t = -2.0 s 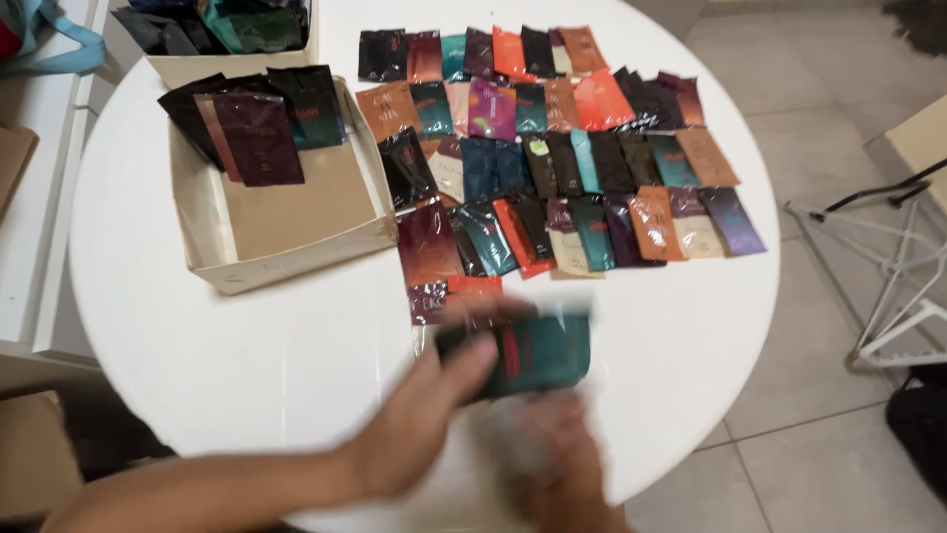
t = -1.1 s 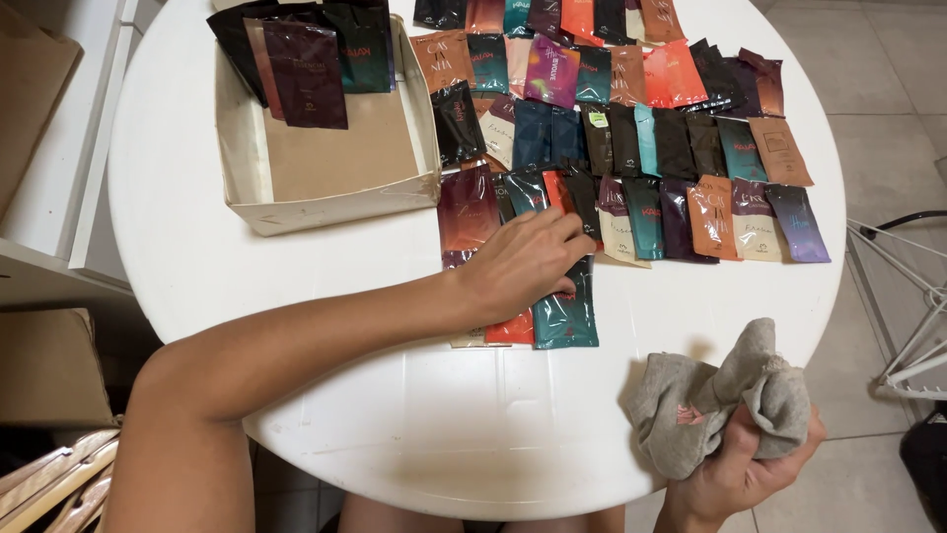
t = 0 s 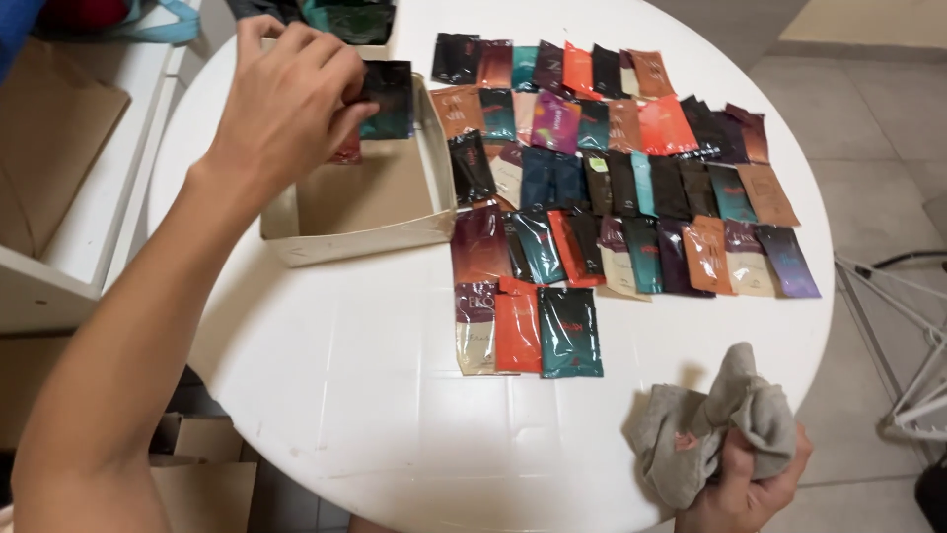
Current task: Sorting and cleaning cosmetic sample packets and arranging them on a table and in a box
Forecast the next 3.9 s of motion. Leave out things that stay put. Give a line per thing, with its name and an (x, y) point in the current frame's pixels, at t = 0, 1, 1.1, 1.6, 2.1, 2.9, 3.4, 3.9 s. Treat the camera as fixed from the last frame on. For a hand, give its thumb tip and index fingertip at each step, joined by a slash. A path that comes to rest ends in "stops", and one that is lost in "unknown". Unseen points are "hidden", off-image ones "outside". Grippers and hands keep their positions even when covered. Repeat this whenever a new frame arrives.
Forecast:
grey cleaning cloth: (710, 429) (677, 449) (632, 471) (718, 416) (723, 424) (634, 455) (647, 464) (688, 382)
dark maroon sample packet: hidden hidden hidden (613, 307) (607, 347) (601, 325) stops
pinkish red sample packet: (346, 148) (346, 148) (346, 148) (346, 148) (346, 148) (343, 193) (340, 196) (633, 342)
left hand: (373, 107)/(346, 85) (643, 506)/(675, 459) (618, 501)/(647, 464) (614, 312)/(614, 263) (606, 323)/(609, 283) (339, 174)/(335, 160) (353, 191)/(329, 161) (585, 317)/(623, 291)
right hand: (742, 432)/(766, 416) (646, 476)/(682, 435) (625, 455)/(656, 415) (764, 400)/(754, 388) (763, 419)/(776, 411) (638, 498)/(646, 473) (653, 520)/(672, 486) (679, 438)/(712, 411)

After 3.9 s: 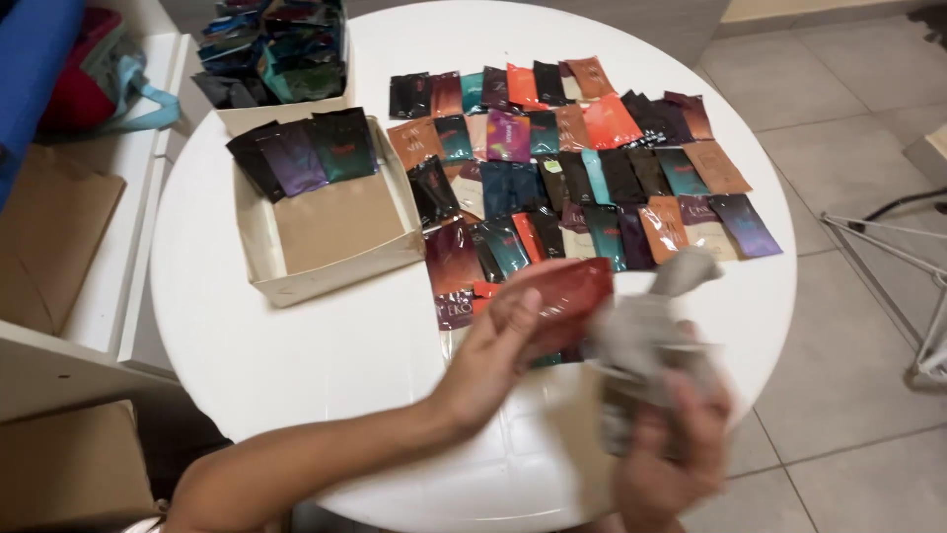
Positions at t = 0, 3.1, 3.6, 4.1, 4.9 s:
grey cleaning cloth: (651, 348) hidden (558, 429) (486, 422) (478, 406)
pinkish red sample packet: (555, 306) (612, 311) stops
teal and black sample packet: (343, 145) (496, 388) hidden hidden (657, 303)
left hand: (531, 298)/(565, 271) (479, 413)/(464, 395) (529, 465)/(542, 422) outside/(449, 527) (490, 478)/(483, 450)

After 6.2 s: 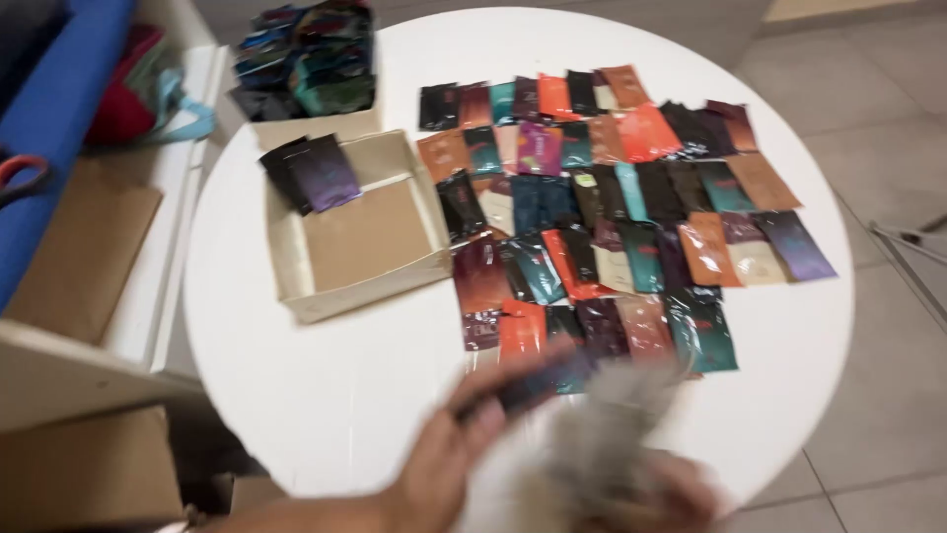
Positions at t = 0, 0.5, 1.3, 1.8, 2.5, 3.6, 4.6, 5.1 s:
grey cleaning cloth: (592, 444) (605, 435) (547, 450) (554, 458) (563, 375) (534, 462) (537, 459) (607, 433)
purple and black sample packet: (525, 385) (552, 476) (605, 519) (422, 473) (509, 428) (730, 318) (747, 327) (747, 327)
purple and black sample packet: (324, 173) (324, 173) (324, 173) (324, 173) (324, 173) (324, 173) (361, 148) (512, 356)
left hand: (494, 410)/(533, 362) (597, 484)/(614, 449) (578, 496)/(599, 497) (429, 464)/(430, 395) (460, 427)/(526, 369) (489, 519)/(495, 485) (363, 150)/(344, 138) (464, 365)/(497, 317)
right hand: (569, 442)/(575, 444) (615, 467)/(611, 421) (618, 497)/(611, 485) (526, 525)/(525, 495) (540, 442)/(531, 404) (759, 322)/(767, 313) (725, 384)/(741, 358) (649, 491)/(675, 461)

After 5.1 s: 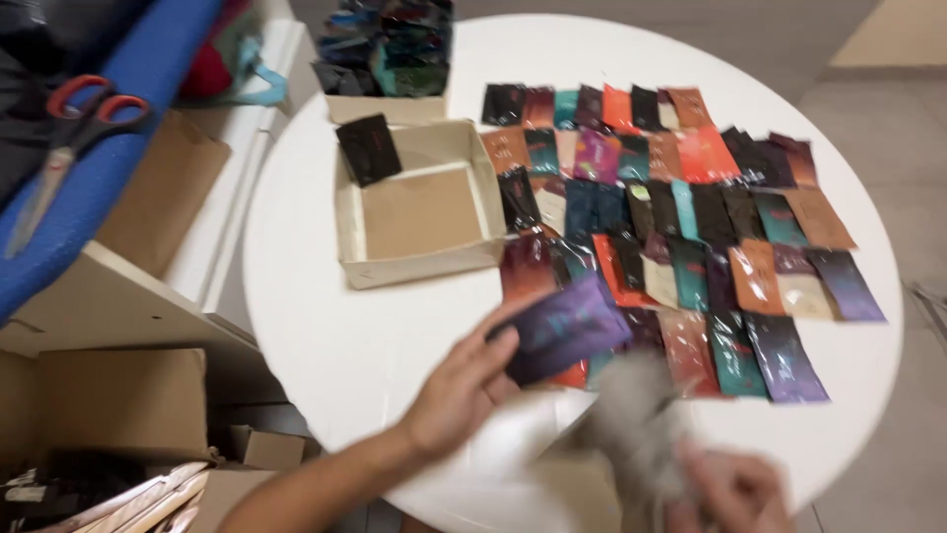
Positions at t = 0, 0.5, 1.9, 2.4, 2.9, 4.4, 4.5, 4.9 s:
grey cleaning cloth: (629, 429) (652, 391) hidden hidden hidden (492, 442) (479, 464) (476, 417)
purple and black sample packet: (562, 329) (587, 453) (719, 61) (707, 90) stops
black sample packet: (368, 150) (368, 150) (368, 150) (368, 150) (350, 134) hidden (427, 462) outside
left hand: (514, 332)/(547, 293) (573, 475)/(613, 407) unknown
right hand: (675, 483)/(706, 456) (619, 435)/(626, 398) (737, 71)/(745, 74) (718, 66)/(754, 54) (350, 114)/(354, 103) (509, 505)/(500, 453) (494, 518)/(478, 473) (654, 467)/(630, 485)

